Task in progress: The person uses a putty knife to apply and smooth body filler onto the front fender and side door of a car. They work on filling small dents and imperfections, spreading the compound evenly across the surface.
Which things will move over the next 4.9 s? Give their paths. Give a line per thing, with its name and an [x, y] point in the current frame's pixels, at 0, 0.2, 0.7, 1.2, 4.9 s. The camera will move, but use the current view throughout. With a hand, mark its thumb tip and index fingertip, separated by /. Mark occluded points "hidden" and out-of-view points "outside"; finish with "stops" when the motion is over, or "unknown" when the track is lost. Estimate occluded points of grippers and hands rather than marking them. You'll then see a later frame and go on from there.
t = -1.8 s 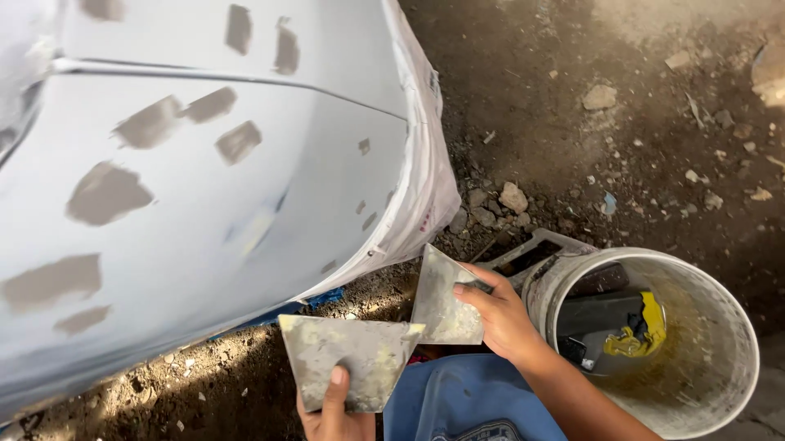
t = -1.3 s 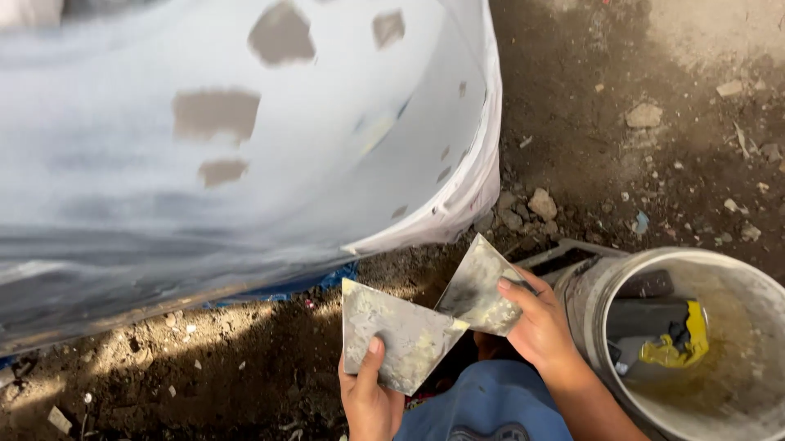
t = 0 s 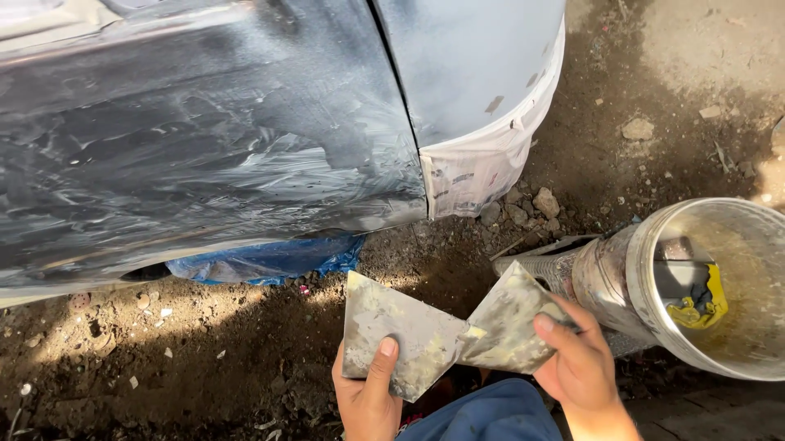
wide metal putty knife with filler: [397, 333] [402, 341] [404, 377] [375, 381] [312, 204]
smaller metal putty knife: [513, 322] [499, 346] [504, 382] [490, 408] [322, 46]
left hand: [386, 339]/[378, 315] [385, 348]/[377, 324] [392, 386]/[385, 359] [355, 397]/[340, 356] [282, 208]/[285, 189]
right hand: [550, 323]/[538, 293] [532, 343]/[516, 313] [541, 378]/[523, 342] [507, 402]/[491, 379] [422, 5]/[323, 28]

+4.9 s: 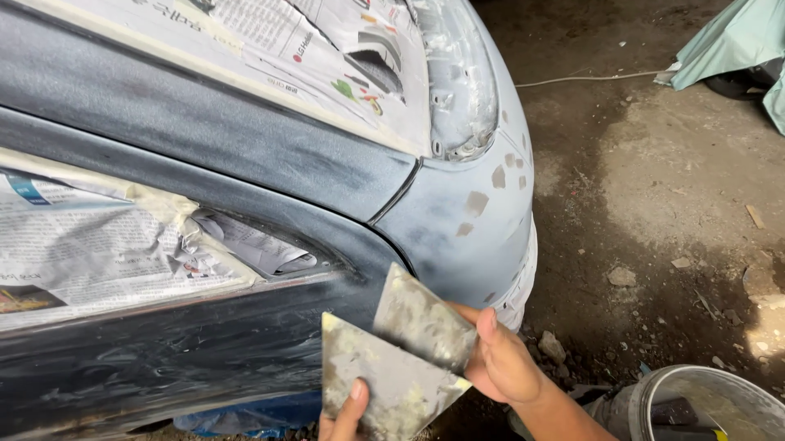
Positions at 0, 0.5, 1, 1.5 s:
wide metal putty knife with filler: [385, 380] [345, 365] [370, 361] [373, 359]
smaller metal putty knife: [423, 320] [467, 348] [441, 333] [418, 328]
left hand: [366, 390]/[359, 362] [337, 376]/[317, 347] [368, 375]/[351, 354] [375, 376]/[361, 354]
right hand: [487, 304]/[419, 301] [483, 350]/[472, 326] [464, 353]/[446, 321] [446, 361]/[423, 330]

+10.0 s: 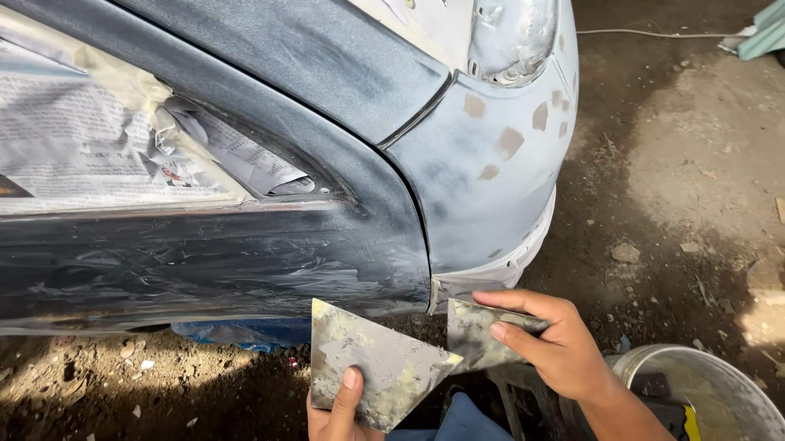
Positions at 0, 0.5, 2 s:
wide metal putty knife with filler: [372, 361] [349, 365] [364, 368]
smaller metal putty knife: [486, 334] [446, 301] [493, 355]
left hand: [353, 367]/[342, 340] [328, 376]/[330, 348] [346, 373]/[350, 349]
right hand: [495, 329]/[480, 292] [473, 305]/[444, 239] [508, 325]/[503, 307]

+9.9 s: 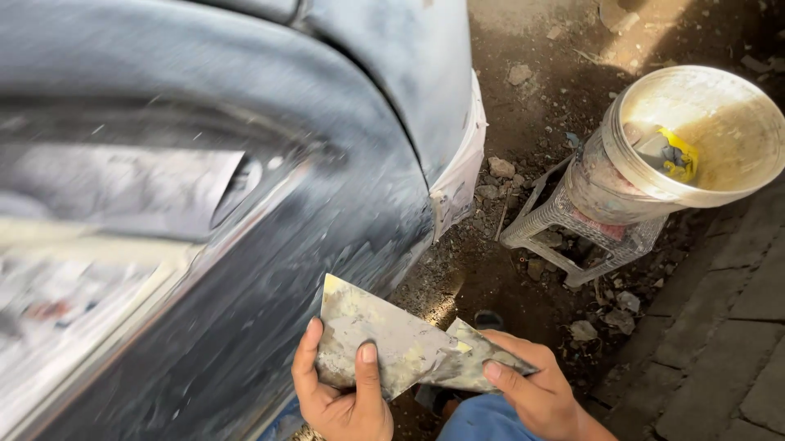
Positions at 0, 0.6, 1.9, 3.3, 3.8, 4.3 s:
wide metal putty knife with filler: [380, 337] [392, 367] outside outside outside outside
smaller metal putty knife: [473, 360] [510, 390] [515, 333] outside outside outside
left hand: [366, 346]/[315, 324] [379, 375]/[328, 356] outside/[351, 436] outside outside outside
right hand: [494, 367]/[471, 338] [524, 391]/[498, 374] [521, 306]/[503, 294] outside outside/[200, 402] outside

